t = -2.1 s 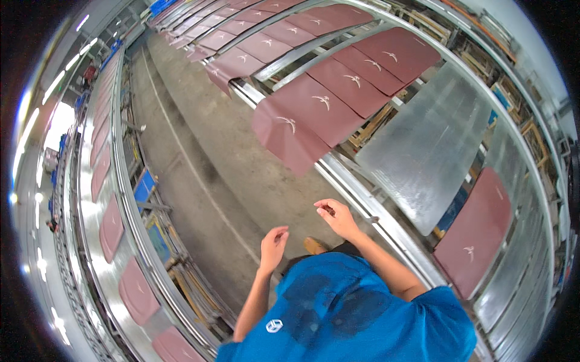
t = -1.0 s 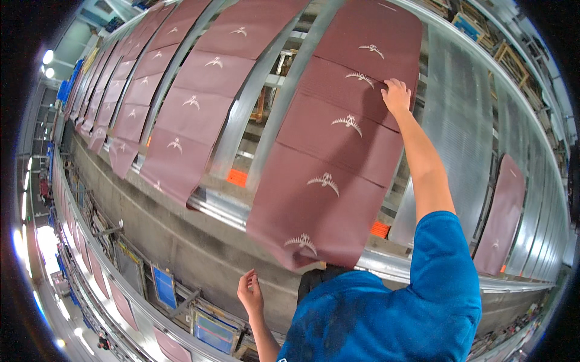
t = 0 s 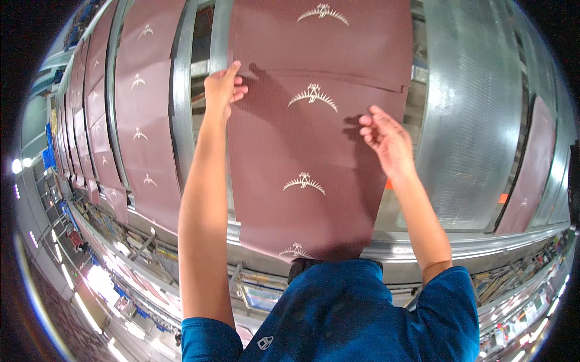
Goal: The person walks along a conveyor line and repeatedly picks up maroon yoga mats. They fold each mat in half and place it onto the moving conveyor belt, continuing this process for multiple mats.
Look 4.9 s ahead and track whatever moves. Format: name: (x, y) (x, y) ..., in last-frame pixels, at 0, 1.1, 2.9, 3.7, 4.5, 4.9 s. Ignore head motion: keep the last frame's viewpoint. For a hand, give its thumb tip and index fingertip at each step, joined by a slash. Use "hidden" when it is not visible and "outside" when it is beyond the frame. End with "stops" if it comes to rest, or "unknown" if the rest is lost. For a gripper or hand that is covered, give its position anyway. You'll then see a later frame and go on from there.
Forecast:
maroon printed mat stack: (322, 32) (338, 78) (281, 200) (278, 193) (272, 238) (291, 287)
left hand: (240, 63)/(233, 72) (229, 89)/(221, 82) (246, 195)/(243, 189) (251, 200)/(244, 194) (232, 185)/(232, 173) (254, 236)/(251, 228)
right hand: (379, 114)/(373, 109) (396, 108)/(394, 112) (368, 216)/(370, 217) (373, 210)/(384, 201) (393, 202)/(392, 190) (369, 261)/(369, 251)

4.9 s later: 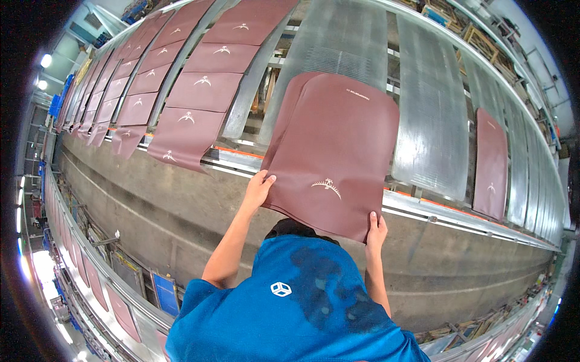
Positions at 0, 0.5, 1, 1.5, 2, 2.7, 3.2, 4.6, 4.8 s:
maroon printed mat stack: (333, 149) (319, 144) (315, 142) (323, 140) (442, 136) (492, 161) (481, 165) (486, 174) (486, 174)
left hand: (273, 176)/(269, 175) (259, 174)/(260, 173) (254, 166)/(252, 161) (244, 149)/(242, 146) (430, 69)/(409, 49) (474, 186)/(470, 186) (462, 190)/(458, 181) (469, 208)/(469, 180) (468, 215)/(473, 184)
right hand: (374, 212)/(371, 210) (355, 202)/(357, 203) (352, 198)/(353, 200) (371, 180)/(370, 176) (525, 155)/(518, 153) (508, 200)/(506, 200) (494, 204)/(492, 206) (491, 216)/(503, 201) (488, 223)/(500, 204)

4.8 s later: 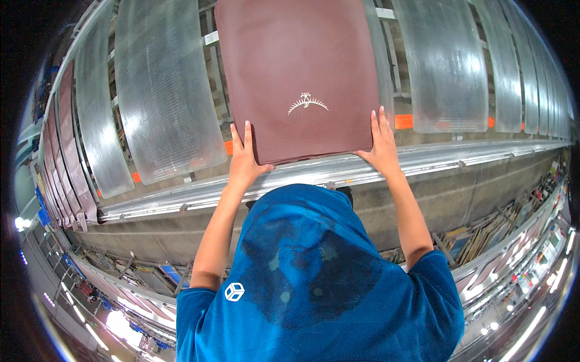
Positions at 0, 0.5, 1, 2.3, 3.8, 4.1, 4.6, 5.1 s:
maroon printed mat stack: (299, 74) (293, 48) stops
maroon printed mat stack: (70, 136) (70, 136) (70, 136) (70, 136) (70, 136) (66, 125) (65, 141) (69, 148)
left hand: (271, 166)/(246, 121) (272, 164)/(247, 123) outside (113, 330)/(96, 331) (125, 256)/(128, 258) (78, 203)/(80, 201) (76, 155)/(74, 154) (76, 160)/(76, 160)
right hand: (356, 152)/(375, 112) (359, 149)/(372, 110) (223, 187)/(210, 174) (133, 248)/(132, 248) (81, 114)/(84, 113) (82, 123)/(84, 124) (87, 144)/(93, 144) (92, 147)/(98, 143)

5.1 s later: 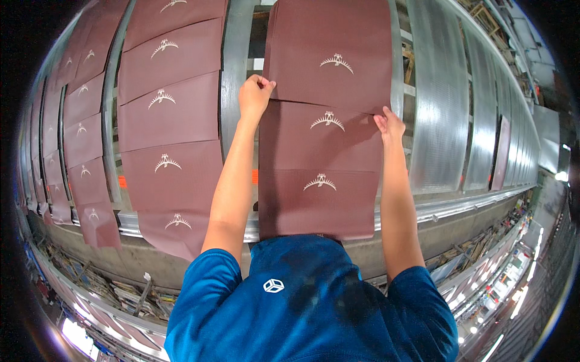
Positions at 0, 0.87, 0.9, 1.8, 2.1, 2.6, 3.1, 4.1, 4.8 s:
maroon printed mat stack: (331, 54) (330, 50) (330, 50) (325, 90) (322, 89) (326, 88) (327, 103) (322, 144) (324, 154)
left hand: (273, 84)/(265, 85) (271, 80)/(267, 86) (271, 80)/(267, 86) (261, 144)/(253, 146) (251, 143)/(250, 145) (265, 145)/(258, 146) (261, 150)/(257, 150) (254, 194)/(246, 194) (265, 194)/(258, 189)
right hand: (383, 107)/(388, 111) (384, 106)/(384, 108) (384, 106)/(384, 109) (376, 157)/(376, 156) (370, 165)/(365, 162) (373, 150)/(374, 152) (375, 159)/(375, 160) (361, 201)/(366, 199) (368, 207)/(376, 201)

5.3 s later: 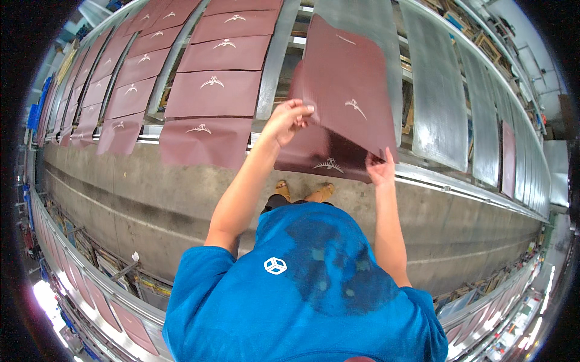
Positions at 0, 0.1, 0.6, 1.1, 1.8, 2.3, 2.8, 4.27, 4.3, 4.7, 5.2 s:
maroon printed mat stack: (347, 95) (343, 99) (334, 119) (330, 136) (330, 123) (333, 132) (498, 233) (527, 220) (529, 213) (538, 177) (500, 159)
left hand: (311, 107)/(305, 106) (304, 125)/(299, 121) (292, 152)/(290, 157) (279, 173)/(279, 171) (272, 163)/(274, 159) (262, 147)/(257, 148) (489, 174)/(487, 152) (533, 196)/(532, 193) (536, 191)/(534, 187) (543, 168)/(542, 158) (490, 169)/(486, 165)
right hand: (387, 147)/(380, 146) (389, 152)/(389, 149) (383, 181)/(384, 179) (372, 209)/(372, 206) (369, 183)/(367, 180) (365, 166)/(361, 168) (507, 263)/(503, 260) (534, 236)/(532, 232) (538, 228)/(536, 225) (544, 189)/(543, 183) (506, 179)/(503, 180)

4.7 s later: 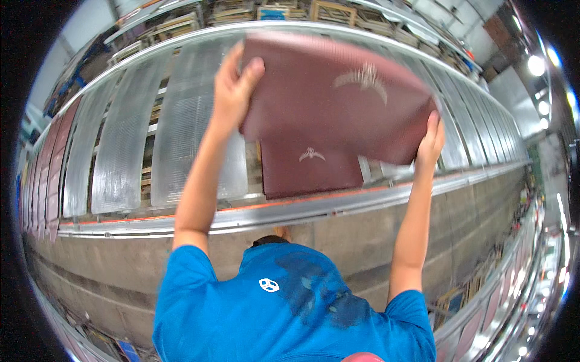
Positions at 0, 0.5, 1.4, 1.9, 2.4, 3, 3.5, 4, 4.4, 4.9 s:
maroon printed mat stack: (337, 100) (304, 135) (307, 135) (306, 131) (206, 211) (110, 309) (59, 269) (70, 198) (75, 195) (80, 196)
left hand: (262, 64)/(257, 45) (268, 168)/(259, 164) (276, 164)/(264, 165) (286, 156)/(276, 157) (174, 232)/(173, 223) (121, 338)/(122, 336) (63, 294)/(65, 294) (66, 218)/(67, 216) (67, 215)/(68, 216) (71, 223)/(75, 221)
right hand: (435, 114)/(428, 107) (352, 159)/(353, 164) (349, 163)/(358, 161) (345, 149)/(346, 145) (256, 158)/(253, 151) (97, 277)/(104, 274) (52, 239)/(57, 240) (82, 198)/(88, 195) (90, 203)/(97, 200) (92, 216)/(98, 209)

